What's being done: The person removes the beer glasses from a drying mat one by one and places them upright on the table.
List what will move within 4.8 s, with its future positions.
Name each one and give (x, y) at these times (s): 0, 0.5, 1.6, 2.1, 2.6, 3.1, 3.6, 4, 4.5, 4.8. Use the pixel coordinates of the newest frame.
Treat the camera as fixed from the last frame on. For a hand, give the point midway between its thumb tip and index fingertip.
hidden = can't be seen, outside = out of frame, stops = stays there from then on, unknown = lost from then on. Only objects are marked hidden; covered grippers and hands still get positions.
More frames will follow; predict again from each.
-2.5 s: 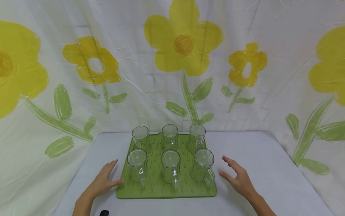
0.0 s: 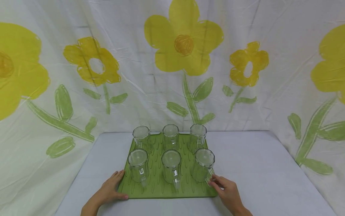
clear glass beer mug: (203, 166) (203, 166) (203, 162) (201, 156) (198, 144) (197, 137) (196, 134) (194, 131) (193, 130) (192, 129)
right hand: (208, 181) (211, 179) (213, 170) (213, 164) (211, 153) (210, 144) (210, 140) (207, 139) (205, 138) (204, 138)

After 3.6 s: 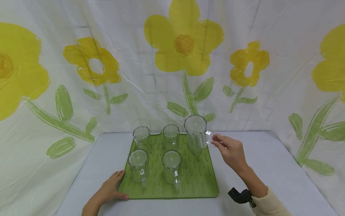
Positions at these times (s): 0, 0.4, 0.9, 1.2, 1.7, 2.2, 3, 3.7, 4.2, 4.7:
clear glass beer mug: (196, 134) (194, 132) (193, 130) (192, 130) (189, 129) (188, 130) (182, 133) (177, 135) (176, 135) (175, 137)
left hand: (124, 185) (124, 186) (120, 178) (114, 165) (116, 146) (129, 135) (147, 129) (158, 128) (165, 131) (167, 133)
right hand: (210, 140) (208, 140) (206, 138) (205, 138) (203, 138) (200, 139) (195, 141) (190, 144) (188, 145) (187, 146)

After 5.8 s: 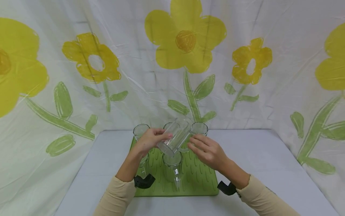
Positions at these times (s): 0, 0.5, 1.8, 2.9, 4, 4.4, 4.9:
right hand: (188, 145) (188, 143) (191, 132) (191, 131) (190, 133) (191, 132) (190, 130)

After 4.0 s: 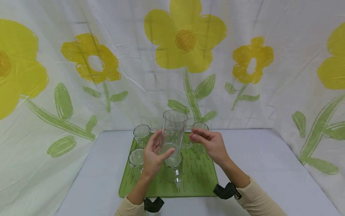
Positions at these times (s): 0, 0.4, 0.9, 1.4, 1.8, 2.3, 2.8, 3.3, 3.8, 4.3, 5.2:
clear glass beer mug: (174, 134) (174, 134) (172, 132) (172, 130) (178, 124) (191, 116) (204, 110) (215, 107) (221, 107) (223, 114) (224, 126)
left hand: (165, 140) (166, 140) (164, 139) (164, 137) (164, 139) (155, 142) (141, 147) (130, 154) (123, 162) (122, 169) (126, 183)
right hand: (190, 133) (191, 133) (190, 130) (190, 127) (197, 124) (209, 117) (220, 113) (229, 111) (235, 112) (235, 121) (233, 132)

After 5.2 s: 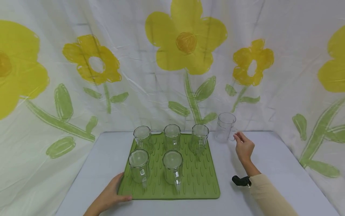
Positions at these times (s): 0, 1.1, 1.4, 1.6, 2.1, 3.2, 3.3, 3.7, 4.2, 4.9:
right hand: (234, 134) (233, 136) (233, 136) (234, 136) (239, 137) (213, 153) (210, 156) (200, 164) (188, 174) (174, 187)

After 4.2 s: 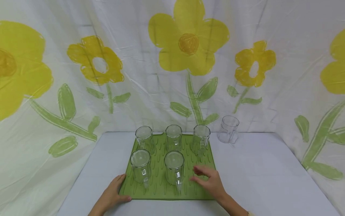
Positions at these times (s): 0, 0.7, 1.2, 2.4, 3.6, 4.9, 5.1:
clear glass beer mug: (174, 168) (174, 168) (175, 168) (179, 166) (180, 166) (185, 158) (186, 155)
right hand: (190, 174) (175, 187) (175, 186) (189, 175) (191, 172) (198, 161) (200, 158)

